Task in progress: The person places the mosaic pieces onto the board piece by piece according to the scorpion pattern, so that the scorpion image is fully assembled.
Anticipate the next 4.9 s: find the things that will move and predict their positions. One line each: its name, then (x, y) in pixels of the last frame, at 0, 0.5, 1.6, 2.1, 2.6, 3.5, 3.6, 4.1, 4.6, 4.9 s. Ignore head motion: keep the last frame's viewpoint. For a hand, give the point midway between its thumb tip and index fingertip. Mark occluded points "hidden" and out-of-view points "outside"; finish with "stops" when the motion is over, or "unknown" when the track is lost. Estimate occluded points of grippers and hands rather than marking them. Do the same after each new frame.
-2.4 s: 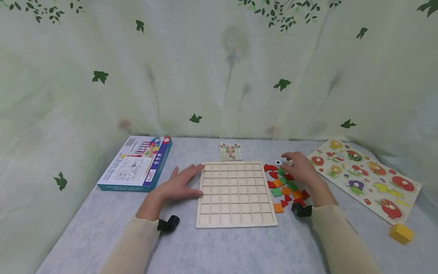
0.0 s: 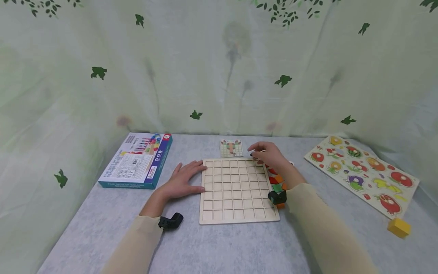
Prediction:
white eye tile: (252, 155) (235, 158) (225, 163) stops
right hand: (243, 152) (228, 156) (217, 161) (219, 161) (225, 155) (273, 148) (276, 149) (282, 160) stops

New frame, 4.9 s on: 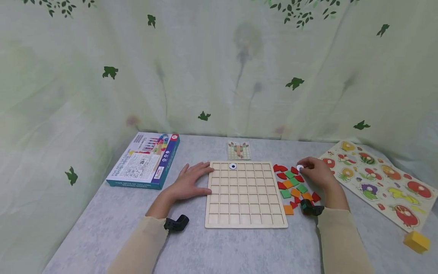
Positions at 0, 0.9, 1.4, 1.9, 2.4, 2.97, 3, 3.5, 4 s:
white eye tile: (300, 167) (298, 162) (292, 153) (276, 155) (259, 160) (251, 165) stops
right hand: (292, 166) (292, 158) (285, 151) (268, 153) (251, 159) (245, 164) stops

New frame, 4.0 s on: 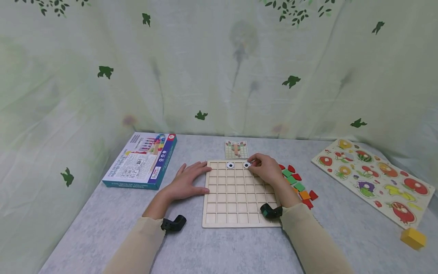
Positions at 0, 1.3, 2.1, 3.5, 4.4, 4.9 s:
right hand: (242, 164) (247, 161) (268, 159) (268, 164) (265, 164) (260, 162)

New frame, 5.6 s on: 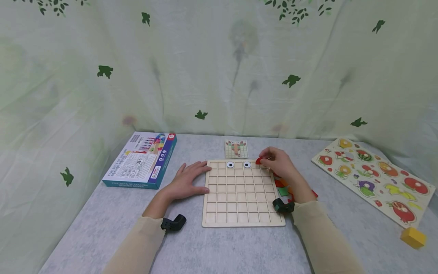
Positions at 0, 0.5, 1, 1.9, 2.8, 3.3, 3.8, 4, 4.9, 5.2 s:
right hand: (254, 159) (250, 160) (249, 162) (249, 164) (254, 159) (269, 154) (270, 162) stops

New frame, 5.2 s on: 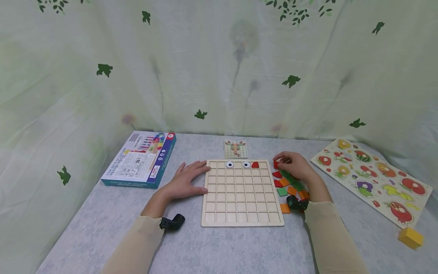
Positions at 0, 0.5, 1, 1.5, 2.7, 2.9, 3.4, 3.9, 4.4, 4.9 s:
red quarter-circle tile: (276, 164) (274, 162) (262, 162) (248, 163) (222, 162) stops
right hand: (269, 163) (266, 160) (255, 160) (241, 160) (215, 158) stops

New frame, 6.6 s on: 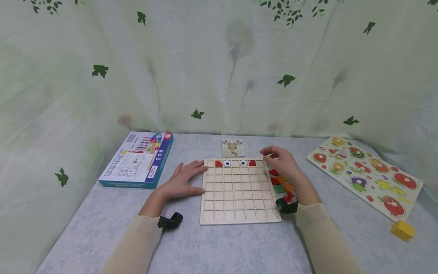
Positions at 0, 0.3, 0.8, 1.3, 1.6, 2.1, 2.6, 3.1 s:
red quarter-circle tile: (282, 165) (282, 165) (282, 165) (282, 164) (282, 163) (281, 163) (279, 162) (270, 163)
right hand: (255, 155) (265, 155) (273, 160) (273, 162) (274, 162) (274, 160) (273, 157) (263, 159)

